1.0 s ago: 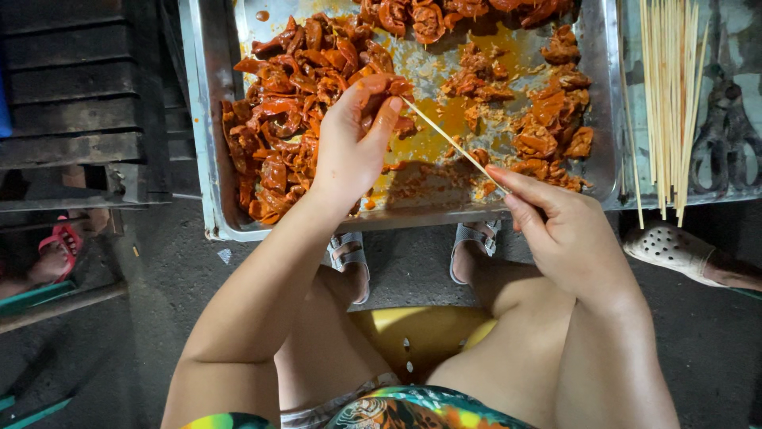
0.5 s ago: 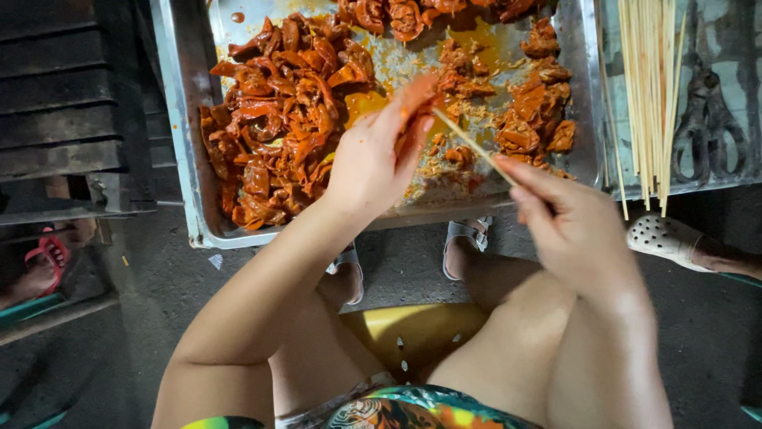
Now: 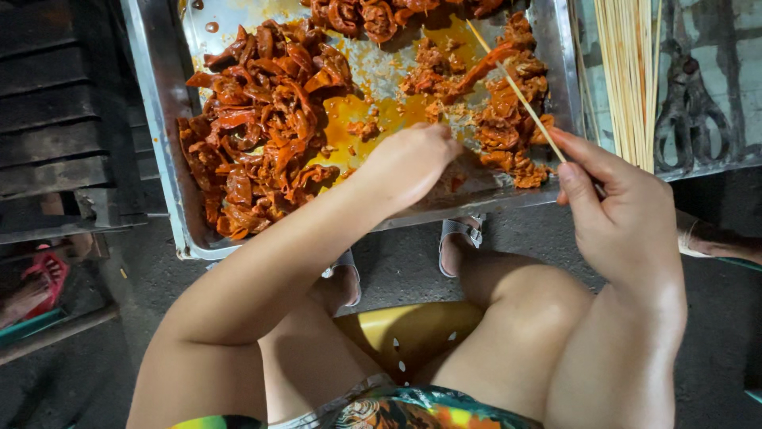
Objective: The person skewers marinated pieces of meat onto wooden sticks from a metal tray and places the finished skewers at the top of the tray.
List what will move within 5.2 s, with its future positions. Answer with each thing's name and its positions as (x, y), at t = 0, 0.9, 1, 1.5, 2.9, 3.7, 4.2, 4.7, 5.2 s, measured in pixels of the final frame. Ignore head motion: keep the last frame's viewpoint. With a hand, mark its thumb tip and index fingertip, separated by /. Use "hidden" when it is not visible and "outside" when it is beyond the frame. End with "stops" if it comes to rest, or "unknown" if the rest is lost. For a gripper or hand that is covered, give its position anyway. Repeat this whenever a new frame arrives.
wooden skewer: (518, 93) (455, 146) (453, 146) (458, 145) (462, 128) (575, 83) (572, 86) (541, 81) (472, 136)
long marinated meat strip: (486, 66) (416, 128) (415, 130) (418, 123) (433, 107) (512, 36) (506, 35) (501, 55) (441, 120)
small marinated meat piece: hidden (380, 102) (378, 100) (399, 95) (430, 93) hidden hidden (510, 40) (437, 106)
marinated meat piece: hidden hidden hidden hidden (360, 111) hidden hidden (506, 28) (429, 101)
marinated meat chunk: hidden hidden hidden hidden hidden hidden (528, 173) (430, 91) (403, 80)
left hand: (438, 162)/(449, 153) (357, 88)/(366, 77) (357, 87)/(365, 73) (383, 107)/(390, 83) (354, 119)/(337, 92) (455, 149)/(453, 140) (526, 186)/(513, 185) (421, 94)/(424, 75) (387, 80)/(392, 60)
right hand: (563, 166)/(561, 130) (522, 201)/(503, 170) (521, 202)/(500, 170) (516, 199)/(500, 170) (522, 195)/(514, 165) (592, 163)/(599, 126) (590, 166)/(596, 129) (587, 172)/(584, 138) (543, 196)/(528, 166)

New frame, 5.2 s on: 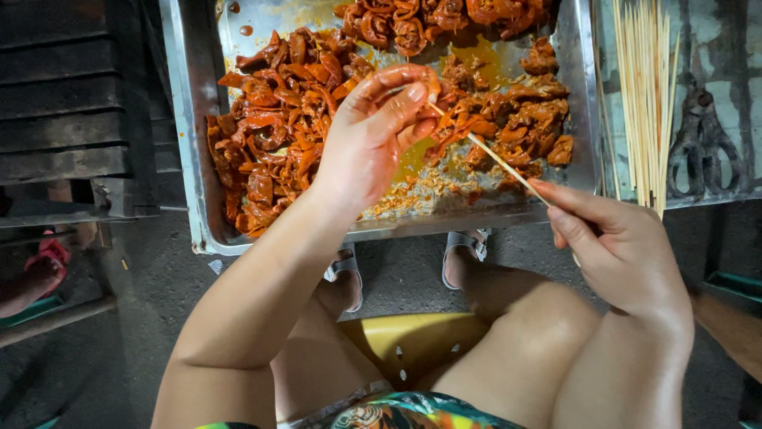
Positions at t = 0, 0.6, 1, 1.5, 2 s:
marinated meat chunk: (429, 93) (427, 90) (442, 105) (456, 103) (443, 118)
left hand: (413, 92)/(420, 73) (406, 91)/(408, 76) (426, 106)/(424, 92) (421, 118)/(418, 96) (387, 131)/(370, 102)
right hand: (554, 215)/(540, 184) (556, 215)/(544, 184) (554, 222)/(542, 190) (551, 216)/(541, 185) (530, 221)/(521, 189)

